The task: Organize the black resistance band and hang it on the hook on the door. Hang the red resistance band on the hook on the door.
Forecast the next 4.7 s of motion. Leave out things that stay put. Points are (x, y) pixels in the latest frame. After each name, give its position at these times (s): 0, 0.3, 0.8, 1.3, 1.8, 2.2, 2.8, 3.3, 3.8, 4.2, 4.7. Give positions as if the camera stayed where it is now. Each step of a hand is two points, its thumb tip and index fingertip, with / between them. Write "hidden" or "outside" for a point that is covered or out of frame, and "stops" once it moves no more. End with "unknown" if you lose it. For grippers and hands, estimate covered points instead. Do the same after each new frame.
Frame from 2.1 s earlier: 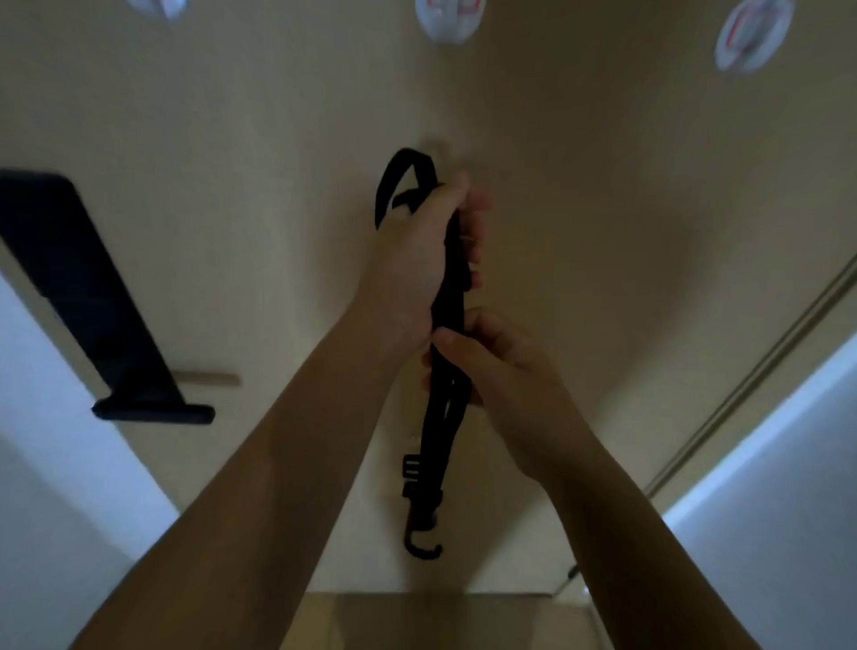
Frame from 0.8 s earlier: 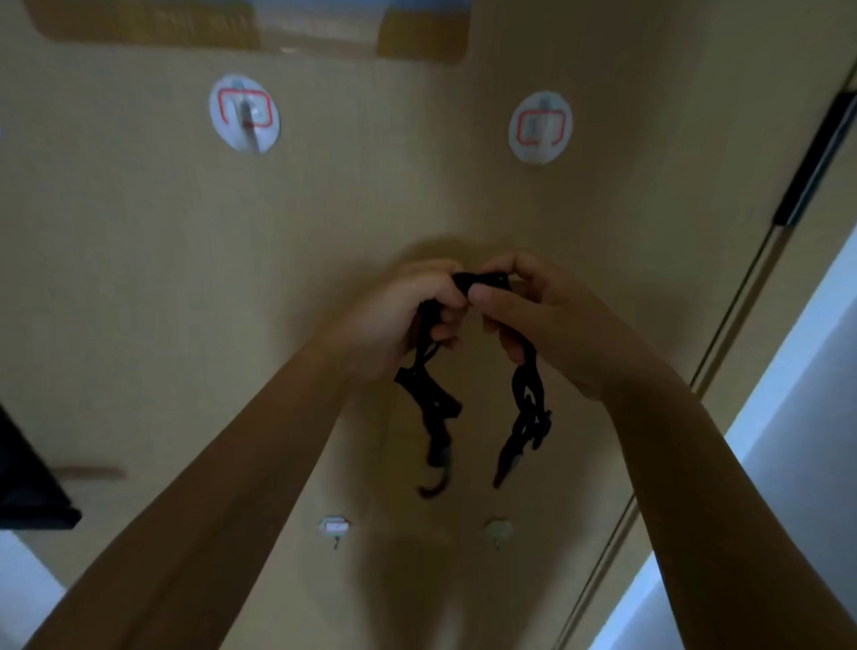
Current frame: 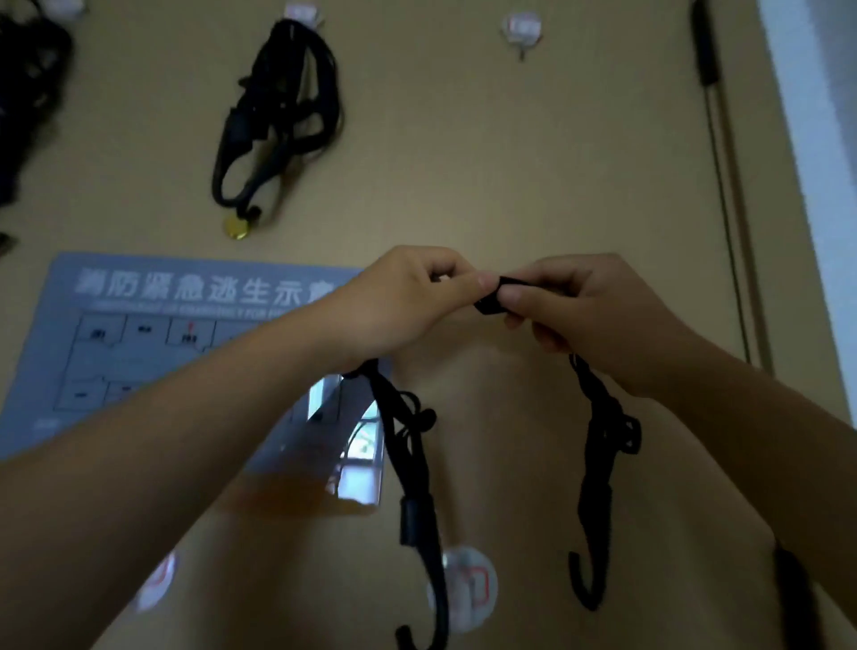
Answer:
black resistance band with hooks: (498, 295) (513, 158) (528, 65) (521, 37) (536, 66) (537, 72) (519, 130) (538, 120) hidden hidden hidden
left hand: (494, 270)/(490, 299) (525, 164)/(514, 177) (521, 60)/(519, 60) (507, 19)/(509, 16) (519, 29)/(520, 41) (511, 29)/(518, 34) (517, 69)/(533, 69) (319, 304)/(335, 283) unknown
right hand: (496, 291)/(481, 296) (520, 169)/(509, 176) (538, 57)/(548, 60) (531, 18)/(542, 36) (552, 57)/(561, 78) (541, 36)/(533, 21) (519, 63)/(522, 62) (344, 293)/(343, 292) unknown

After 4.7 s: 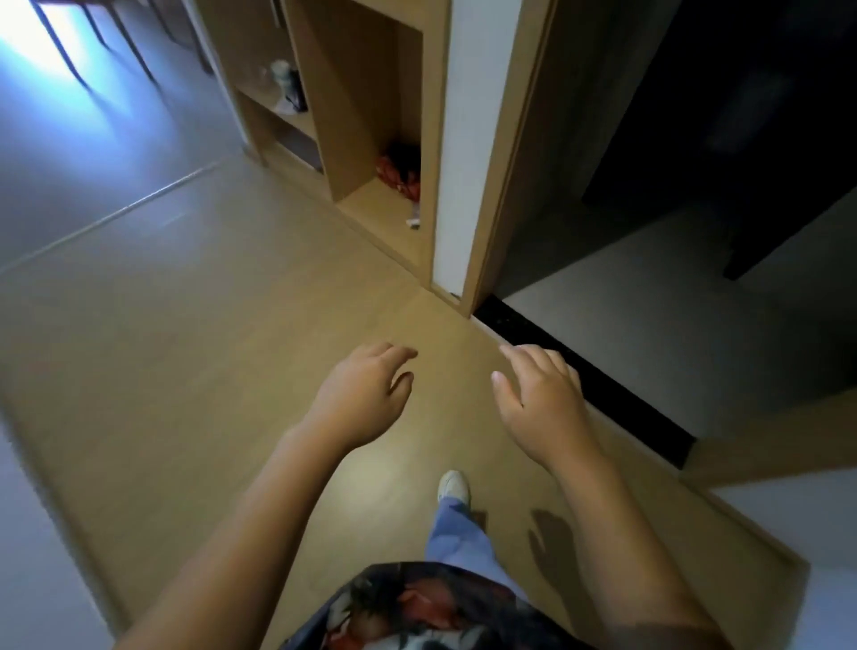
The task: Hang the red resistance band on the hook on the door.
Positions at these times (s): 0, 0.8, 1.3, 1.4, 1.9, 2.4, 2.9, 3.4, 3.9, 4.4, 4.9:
red striped resistance band: hidden outside outside outside outside outside outside outside outside outside (302, 77)
left hand: (411, 368)/(414, 345) (343, 104)/(339, 90) (295, 7)/outside outside outside outside outside outside outside outside (248, 6)/(261, 16)
right hand: (496, 369)/(499, 343) (373, 99)/(373, 90) outside outside outside outside outside outside outside outside (259, 25)/(272, 15)

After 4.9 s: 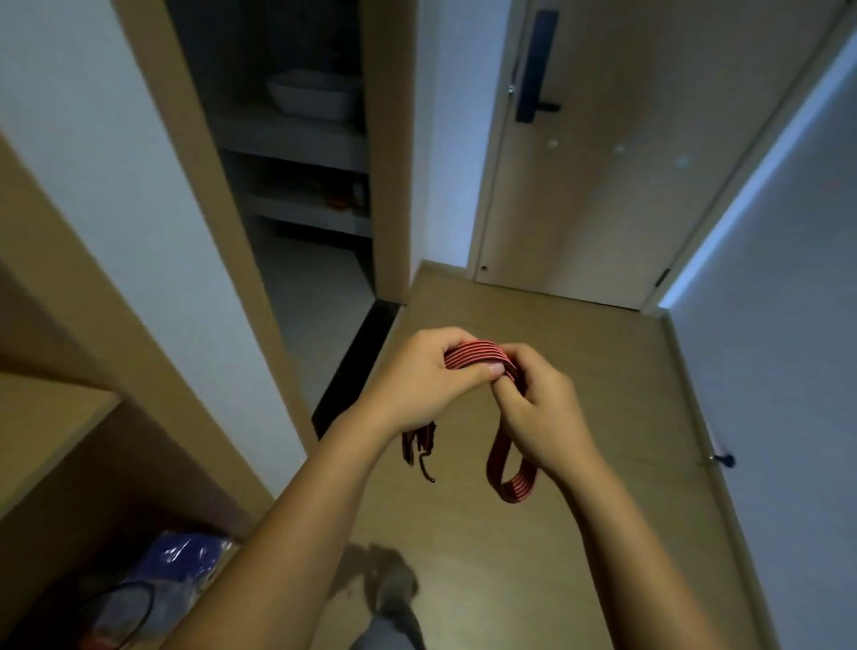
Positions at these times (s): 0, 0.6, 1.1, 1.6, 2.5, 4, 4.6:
red striped resistance band: (482, 354) (534, 238) (563, 185) (592, 140) (584, 62) outside outside
left hand: (500, 365)/(497, 351) (543, 213)/(538, 220) (576, 166)/(574, 160) (598, 116)/(591, 119) (583, 42)/(587, 46) outside outside
right hand: (492, 372)/(474, 355) (547, 228)/(539, 219) (582, 164)/(578, 160) (607, 118)/(603, 117) (592, 46)/(588, 44) outside outside

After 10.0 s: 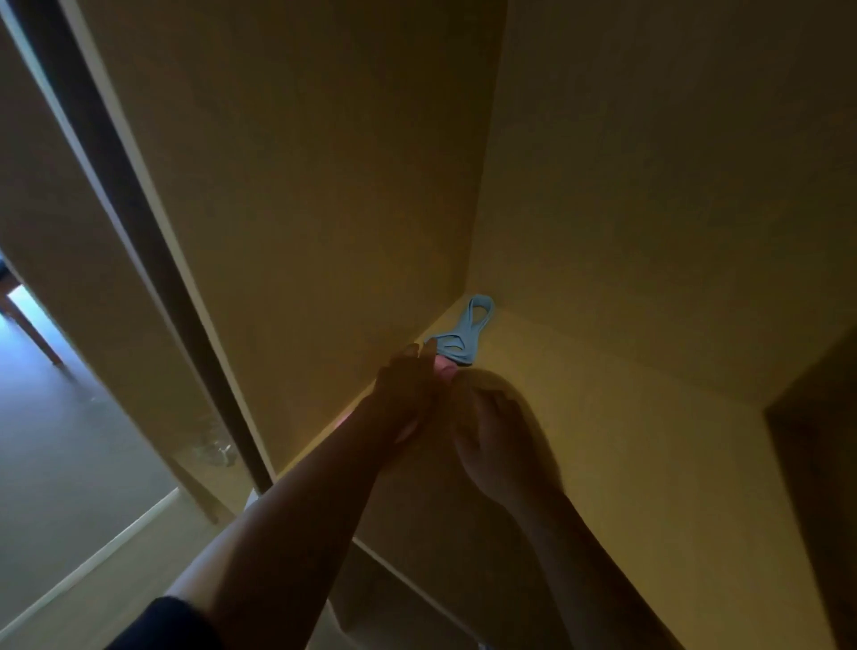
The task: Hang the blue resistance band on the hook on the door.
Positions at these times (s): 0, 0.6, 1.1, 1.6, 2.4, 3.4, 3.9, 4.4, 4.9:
blue resistance band: (465, 332) (472, 329) (475, 313) (529, 377) (604, 450) outside hidden hidden hidden
blue resistance band: hidden hidden hidden (498, 335) (562, 399) outside hidden hidden hidden
left hand: (457, 368)/(436, 345) (460, 356)/(452, 352) (474, 325)/(465, 325) (532, 407)/(527, 398) (574, 402)/(566, 403) unknown
right hand: (454, 414)/(466, 380) (476, 379)/(481, 360) (494, 367)/(499, 354) (528, 340)/(519, 338) (598, 465)/(597, 408) outside unknown

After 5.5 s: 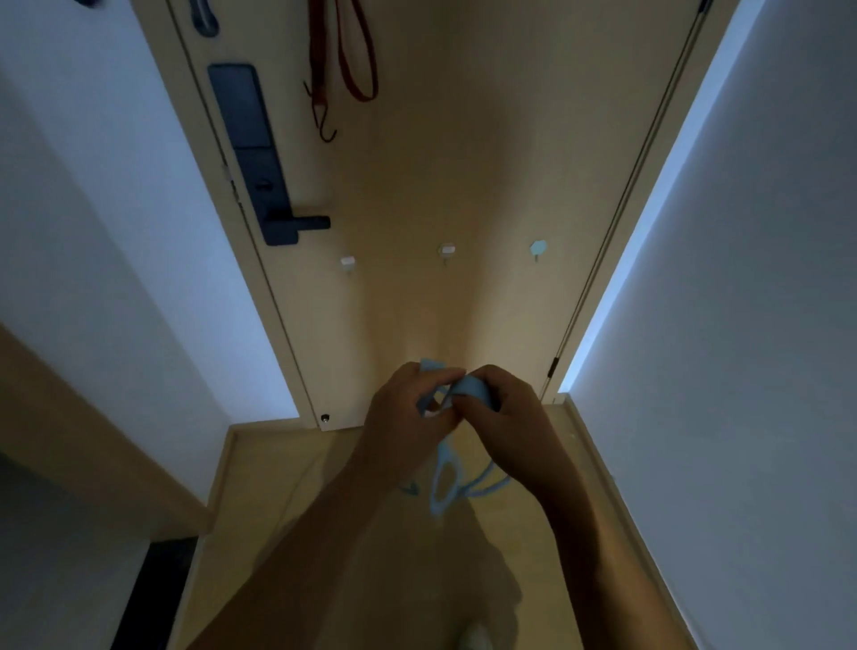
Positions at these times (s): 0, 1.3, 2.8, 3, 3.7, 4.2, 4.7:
blue resistance band: (470, 391) (463, 26) (463, 18) stops
blue resistance band: (431, 402) (442, 52) (473, 125) (501, 130) (569, 69) outside outside
left hand: (460, 399)/(462, 366) (457, 26)/(462, 20) (479, 133)/(482, 114) (507, 133)/(511, 124) (556, 72)/(566, 65) outside outside
right hand: (453, 396)/(454, 393) (464, 26)/(460, 19) (471, 146)/(470, 125) (500, 141)/(496, 120) (576, 64)/(581, 58) outside outside/(590, 3)

